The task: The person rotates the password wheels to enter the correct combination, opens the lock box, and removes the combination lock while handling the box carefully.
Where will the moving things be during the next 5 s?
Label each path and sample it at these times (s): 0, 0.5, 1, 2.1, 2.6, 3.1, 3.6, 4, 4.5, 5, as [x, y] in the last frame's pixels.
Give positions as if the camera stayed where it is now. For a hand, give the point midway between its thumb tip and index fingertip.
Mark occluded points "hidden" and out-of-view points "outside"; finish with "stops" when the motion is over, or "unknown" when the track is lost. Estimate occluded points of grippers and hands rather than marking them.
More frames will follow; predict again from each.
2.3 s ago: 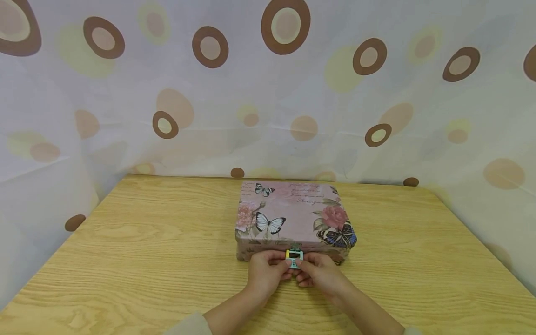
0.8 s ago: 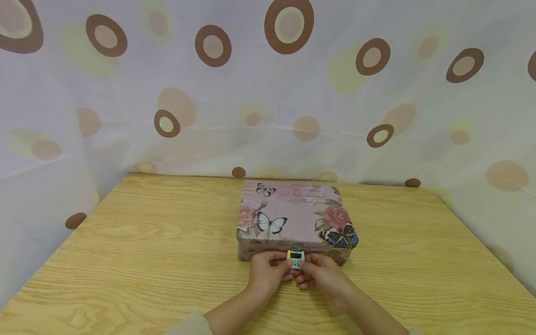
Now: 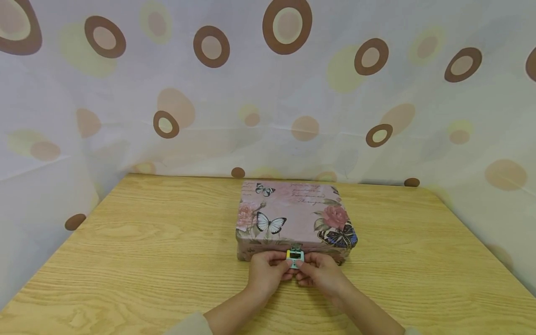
small light blue combination padlock: [296, 260] [295, 260] [296, 260] [296, 260] [295, 260] [296, 260] [295, 260] [297, 261] [301, 261] [307, 266]
right hand: [300, 260] [305, 259] [304, 261] [305, 256] [305, 255] [305, 255] [305, 255] [308, 255] [312, 255] [317, 260]

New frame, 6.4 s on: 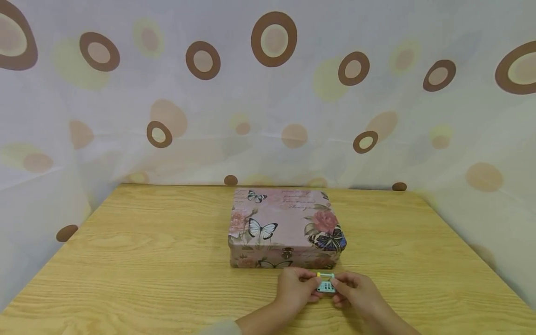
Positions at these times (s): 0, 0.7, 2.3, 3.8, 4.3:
small light blue combination padlock: [326, 283] [348, 279] [361, 259] [355, 251] [356, 252]
left hand: [325, 275] [345, 275] unknown
right hand: [334, 277] [356, 273] [371, 255] [367, 250] [370, 247]

